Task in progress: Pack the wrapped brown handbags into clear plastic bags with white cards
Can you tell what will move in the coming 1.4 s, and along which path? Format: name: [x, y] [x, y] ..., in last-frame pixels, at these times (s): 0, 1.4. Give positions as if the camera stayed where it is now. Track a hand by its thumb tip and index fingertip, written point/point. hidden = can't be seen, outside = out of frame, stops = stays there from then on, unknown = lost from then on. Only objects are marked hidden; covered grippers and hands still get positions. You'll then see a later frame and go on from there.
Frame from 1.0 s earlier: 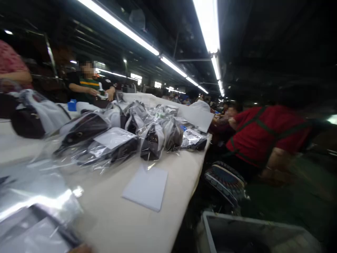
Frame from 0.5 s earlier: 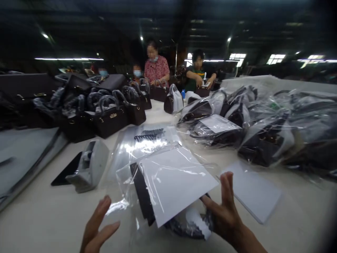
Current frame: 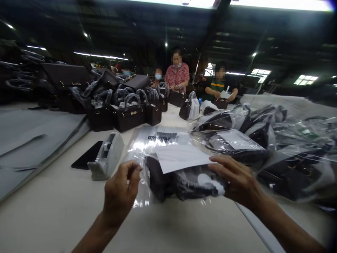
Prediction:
bagged brown handbag with white card: [182, 174] [320, 186]
brown handbag in white wrap: [190, 108] [176, 107]
left hand: [138, 172]/[136, 168] [134, 75]/[121, 81]
right hand: [215, 178]/[213, 170] [244, 71]/[234, 74]

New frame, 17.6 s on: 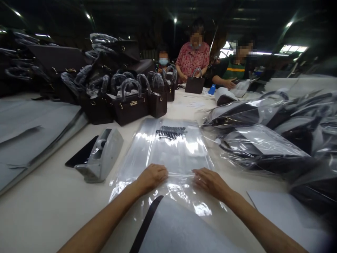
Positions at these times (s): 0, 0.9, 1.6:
right hand: [196, 182]/[192, 175] [192, 166]/[198, 170] [200, 175]/[201, 176]

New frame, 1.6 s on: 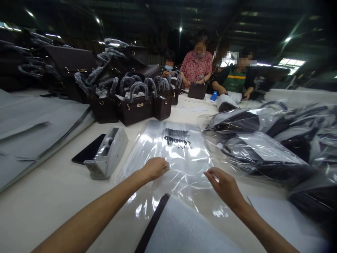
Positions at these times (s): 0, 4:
brown handbag in white wrap: [179, 229] [180, 221]
clear plastic bag with printed text: [173, 165] [171, 159]
left hand: [170, 168]/[167, 174] [132, 177]/[143, 170]
right hand: [205, 176]/[205, 177] [222, 204]/[219, 196]

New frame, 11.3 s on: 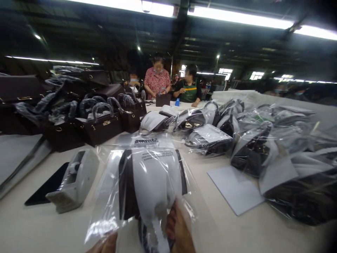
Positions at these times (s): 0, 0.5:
brown handbag in white wrap: [153, 184] [138, 191]
right hand: [178, 197]/[173, 210] [172, 196]/[169, 198]

